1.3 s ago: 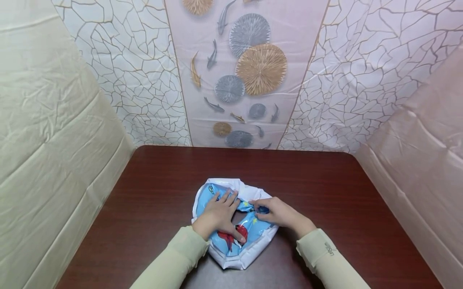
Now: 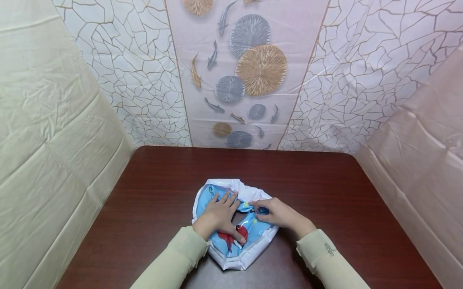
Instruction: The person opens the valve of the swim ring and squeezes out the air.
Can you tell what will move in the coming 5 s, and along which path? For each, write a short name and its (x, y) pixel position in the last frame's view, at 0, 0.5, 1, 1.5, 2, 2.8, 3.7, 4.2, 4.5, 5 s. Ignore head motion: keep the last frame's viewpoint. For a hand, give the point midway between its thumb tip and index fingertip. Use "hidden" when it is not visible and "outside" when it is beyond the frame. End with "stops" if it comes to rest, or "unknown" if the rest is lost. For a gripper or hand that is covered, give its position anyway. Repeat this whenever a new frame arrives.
right hand: (257, 211) (258, 213) (257, 213) (257, 211) (256, 204) (268, 187) (268, 202) (274, 195) (281, 192) (283, 192)

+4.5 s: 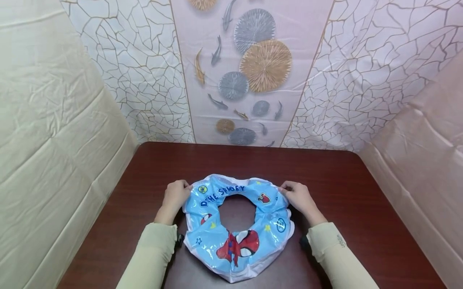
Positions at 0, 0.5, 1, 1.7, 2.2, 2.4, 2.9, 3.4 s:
left hand: (196, 188) (192, 190) (190, 204) (186, 201) (184, 200) (183, 201) (183, 217) (181, 216)
right hand: (284, 189) (286, 190) (288, 199) (289, 198) (291, 197) (292, 198) (294, 211) (295, 210)

